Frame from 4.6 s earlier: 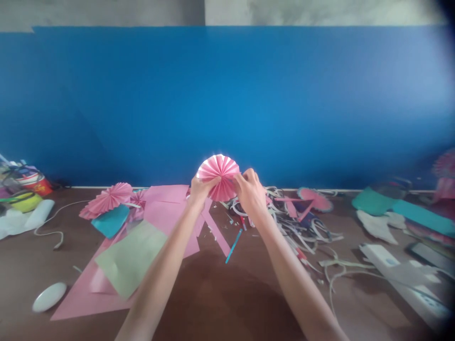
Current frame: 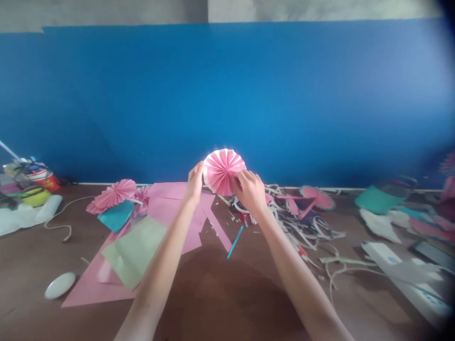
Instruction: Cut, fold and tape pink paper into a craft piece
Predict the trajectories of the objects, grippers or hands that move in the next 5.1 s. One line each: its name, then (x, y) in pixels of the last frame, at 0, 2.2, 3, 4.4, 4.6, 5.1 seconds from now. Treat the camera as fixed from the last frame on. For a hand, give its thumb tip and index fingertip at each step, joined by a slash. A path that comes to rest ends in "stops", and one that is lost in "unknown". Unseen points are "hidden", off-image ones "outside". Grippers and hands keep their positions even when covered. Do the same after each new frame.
pleated pink paper fan: (225, 171) (167, 196) stops
pink paper sheet: (173, 224) (173, 224) (173, 224) (172, 219) (172, 221) (210, 227)
left hand: (203, 162)/(210, 165) (152, 179)/(136, 176) (174, 222)/(169, 210) (178, 235)/(192, 216) (186, 218)/(190, 209) (226, 243)/(230, 243)
right hand: (236, 178)/(235, 183) (233, 188)/(230, 187) (239, 207)/(235, 207) (241, 226)/(236, 225) (241, 226)/(236, 225) (234, 218)/(230, 216)

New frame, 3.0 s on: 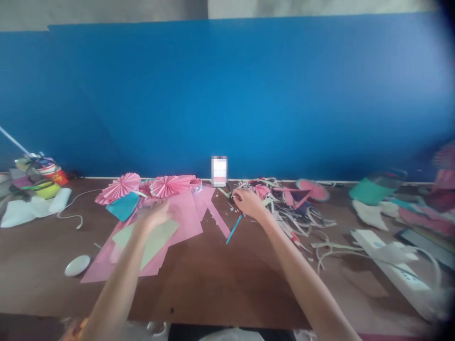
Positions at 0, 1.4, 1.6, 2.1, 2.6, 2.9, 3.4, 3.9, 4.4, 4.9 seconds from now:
pink paper sheet: (181, 216) (176, 206) (176, 206) (210, 212) (226, 212) (250, 190) (260, 193) (263, 186) (263, 182) (258, 187)
narrow pink paper strip: (220, 221) (220, 221) (220, 221) (220, 221) (220, 221) (220, 221) (214, 213) (209, 217) stops
left hand: (177, 211)/(173, 200) (181, 222)/(194, 206) (189, 206)/(192, 199) (225, 228)/(229, 228) (220, 225)/(225, 219) (235, 252)/(245, 239) (221, 223)/(220, 210) (235, 232)/(233, 213) (226, 218)/(230, 215) (219, 216)/(229, 215)
right hand: (237, 197)/(234, 197) (239, 214)/(235, 214) (239, 214)/(235, 214) (233, 207)/(229, 205) (236, 199)/(234, 197) (255, 181)/(254, 179) (267, 175)/(262, 173) (272, 174)/(267, 172) (273, 173)/(268, 171) (264, 175)/(260, 175)

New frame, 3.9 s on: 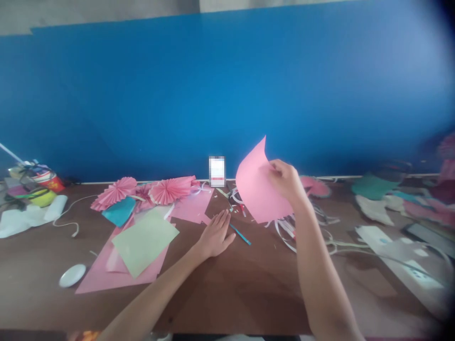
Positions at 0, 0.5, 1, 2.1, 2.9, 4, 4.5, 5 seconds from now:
pink paper sheet: (260, 187) (260, 182) (255, 188) (249, 187) (254, 189) (255, 193) stops
narrow pink paper strip: (206, 220) (206, 218) (205, 218) (205, 219) hidden hidden hidden (206, 192)
left hand: (235, 235)/(231, 215) (224, 220)/(228, 217) (218, 218)/(228, 216) (218, 218)/(229, 217) (221, 213)/(227, 215) (227, 212)/(226, 216) (217, 216)/(227, 215) (212, 201)/(215, 200)
right hand: (270, 172)/(265, 171) (271, 171)/(266, 170) (262, 174)/(258, 174) (260, 176)/(255, 176) stops

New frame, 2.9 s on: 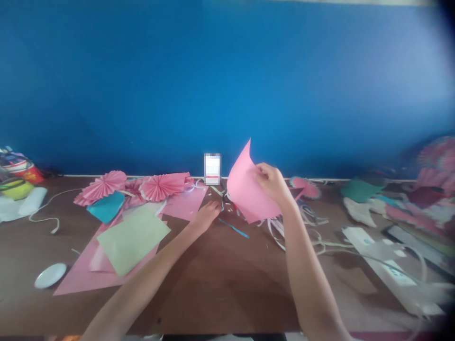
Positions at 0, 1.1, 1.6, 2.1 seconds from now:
left hand: (215, 211)/(221, 214) (221, 211)/(220, 215) (211, 214)/(221, 214) (206, 199)/(209, 198)

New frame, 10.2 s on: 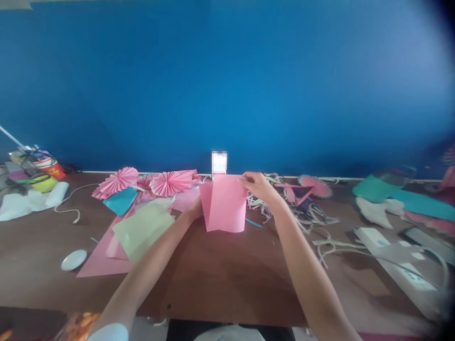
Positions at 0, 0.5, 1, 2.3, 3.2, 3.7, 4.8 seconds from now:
pink paper sheet: (227, 203) (233, 201) (232, 203) (230, 223) (233, 222) (234, 220) (239, 221)
right hand: (239, 180)/(244, 186) (246, 179)/(250, 184) (241, 181)/(245, 185) (237, 197)/(234, 190) (237, 190)/(235, 192) stops

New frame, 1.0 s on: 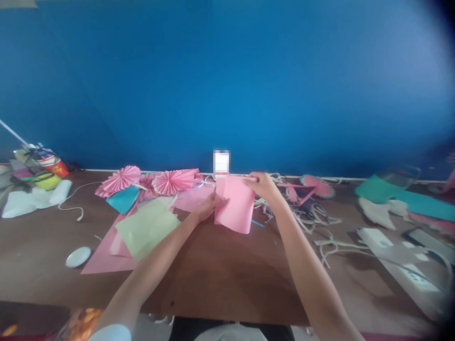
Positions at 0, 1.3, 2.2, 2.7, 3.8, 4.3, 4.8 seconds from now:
pink paper sheet: (234, 203) (232, 222) (236, 222) (237, 219) (242, 220) (236, 211) (231, 204)
left hand: (222, 198)/(224, 191) (226, 208)/(232, 198) (232, 202)/(235, 196) (231, 197)/(233, 203) (235, 208)/(234, 209) unknown
right hand: (244, 181)/(248, 185) (239, 197)/(236, 189) (239, 190)/(237, 191) (240, 187)/(237, 189) (242, 189)/(240, 190) (245, 183)/(244, 190) (250, 204)/(247, 203)

